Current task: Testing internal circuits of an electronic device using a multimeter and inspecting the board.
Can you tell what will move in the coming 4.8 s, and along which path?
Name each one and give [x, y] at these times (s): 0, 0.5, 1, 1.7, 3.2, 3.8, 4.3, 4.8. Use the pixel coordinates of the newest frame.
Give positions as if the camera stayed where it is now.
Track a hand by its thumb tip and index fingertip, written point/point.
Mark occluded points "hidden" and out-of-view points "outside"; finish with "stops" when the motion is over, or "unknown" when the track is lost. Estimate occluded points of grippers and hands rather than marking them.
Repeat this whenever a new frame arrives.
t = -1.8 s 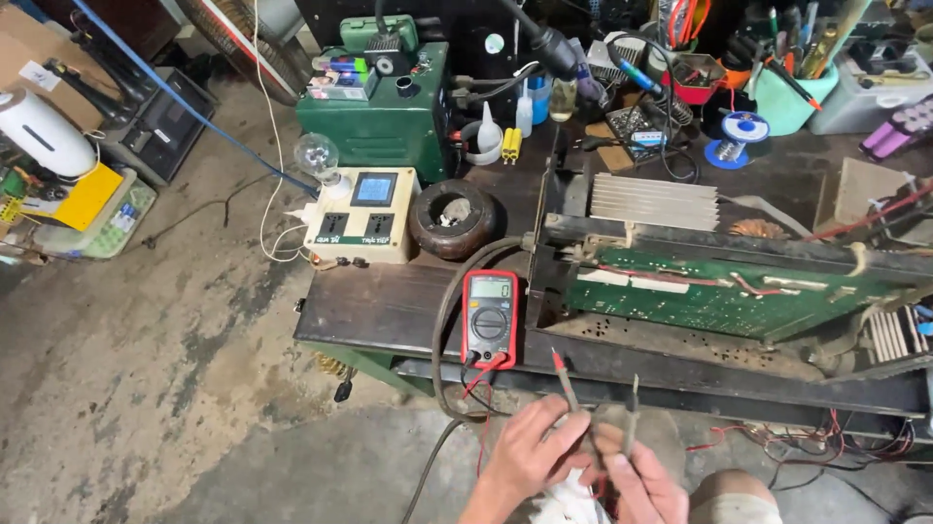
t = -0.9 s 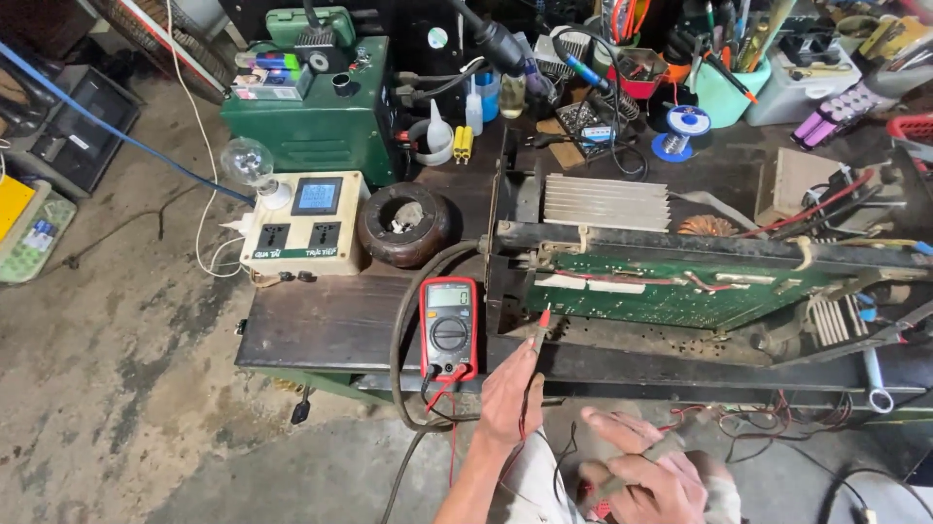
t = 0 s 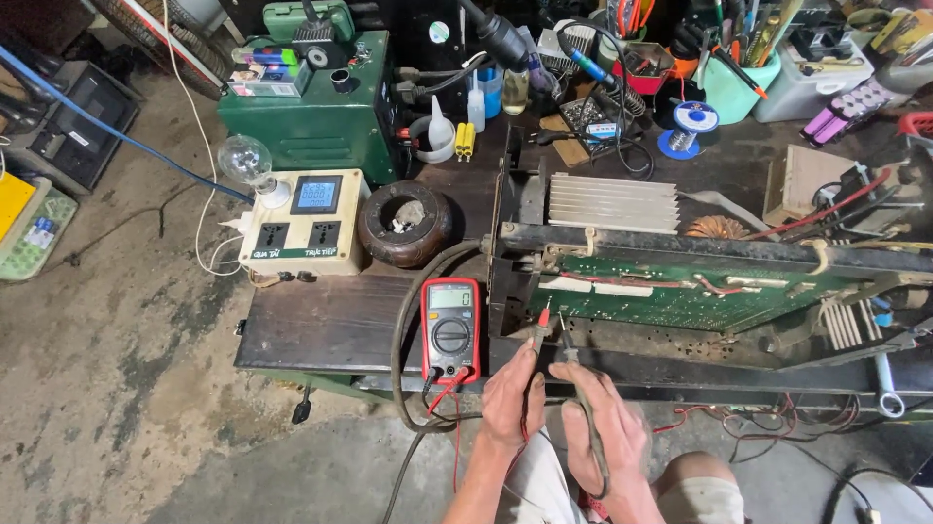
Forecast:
black test probe: [570, 354] [557, 345] stops
right hand: [570, 408]/[573, 367] [555, 394]/[552, 360] [556, 387]/[554, 354] stops

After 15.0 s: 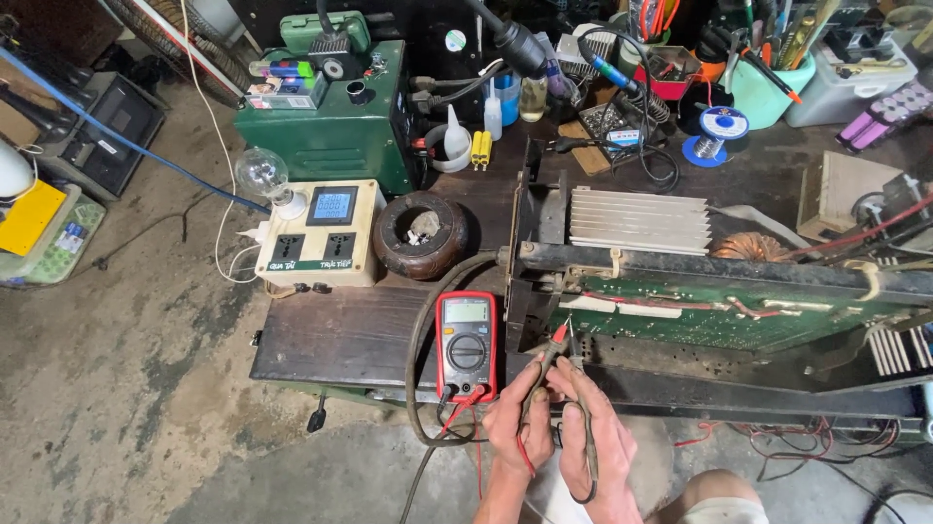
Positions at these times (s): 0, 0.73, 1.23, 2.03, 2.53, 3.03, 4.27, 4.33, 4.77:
red test probe: [550, 354] [549, 353] [549, 353] [549, 354] [549, 354] [547, 354] [548, 353] [548, 354] [569, 396]
black test probe: [576, 358] [575, 357] [576, 357] [576, 358] [575, 358] [574, 358] [575, 357] [576, 358] [566, 425]
left hand: [537, 395]/[532, 363] [537, 394]/[533, 363] [538, 394]/[533, 362] [538, 393]/[534, 362] [537, 395]/[532, 362] [536, 397]/[533, 363] [536, 395]/[531, 364] [536, 395]/[531, 363] [553, 443]/[553, 413]
right hand: [569, 408]/[571, 367] [569, 410]/[570, 368] [569, 410]/[572, 369] [569, 409]/[572, 368] [570, 408]/[570, 366] [568, 409]/[569, 367] [569, 407]/[571, 366] [568, 407]/[571, 368] [580, 495]/[570, 443]

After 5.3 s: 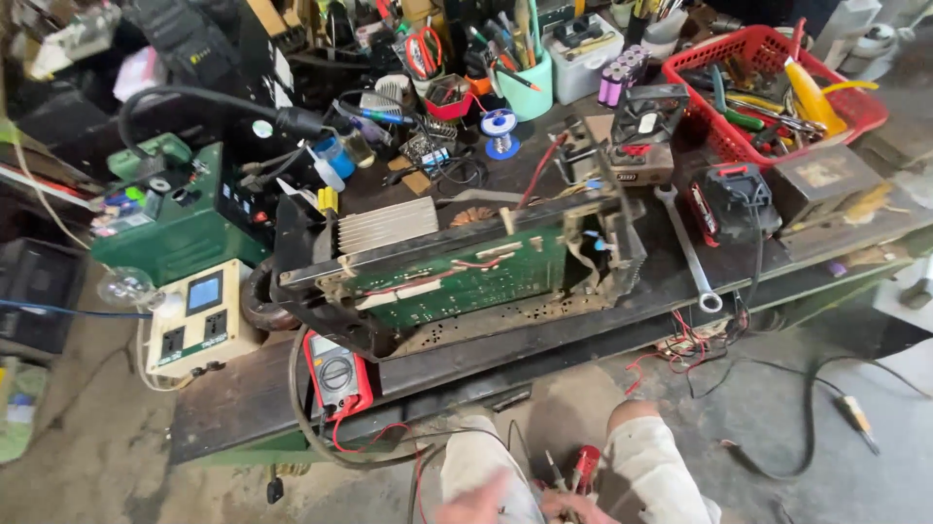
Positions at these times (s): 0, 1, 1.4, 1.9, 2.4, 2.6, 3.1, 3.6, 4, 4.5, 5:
red digital multimeter: [337, 374] [351, 418] [551, 409] hidden hidden hidden hidden hidden hidden hidden hidden
red test probe: [579, 473] [660, 414] hidden hidden hidden hidden hidden hidden hidden hidden hidden
black test probe: [557, 476] [655, 426] [597, 364] hidden hidden hidden hidden hidden hidden hidden hidden
open metal chassis with green circuit board: [464, 265] [464, 265] [464, 265] [464, 265] [464, 265] [464, 265] [471, 261] [475, 266] [489, 277] [483, 256] [475, 240]
left hand: [501, 460]/[489, 493] [398, 442]/[357, 453] [570, 437]/[541, 420] [598, 379]/[568, 354] [338, 400]/[329, 378] [346, 349]/[346, 316] [349, 344]/[365, 308] [350, 344]/[362, 282] [348, 368]/[360, 310] [333, 328]/[331, 314] [325, 315]/[330, 294]
right hand: [557, 520]/[554, 491] [644, 407]/[647, 385] [607, 366]/[600, 337] [592, 348]/[590, 352] [631, 349]/[634, 335] [673, 354]/[672, 340] [624, 294]/[648, 249] [621, 296]/[633, 262] [648, 290]/[645, 267] [646, 266]/[652, 245] [632, 247]/[660, 228]

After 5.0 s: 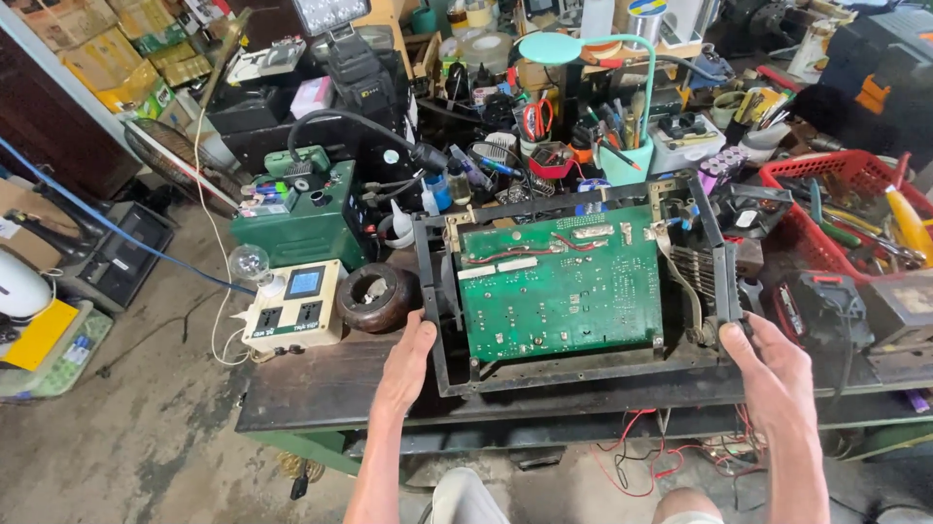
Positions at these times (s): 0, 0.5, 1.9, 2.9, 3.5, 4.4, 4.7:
open metal chassis with green circuit board: [566, 288] [570, 299] stops
left hand: [427, 323]/[420, 308] [439, 346]/[429, 303] [440, 363]/[426, 311] stops
right hand: [724, 326]/[750, 315] [725, 339]/[753, 324] [731, 351]/[743, 329] stops

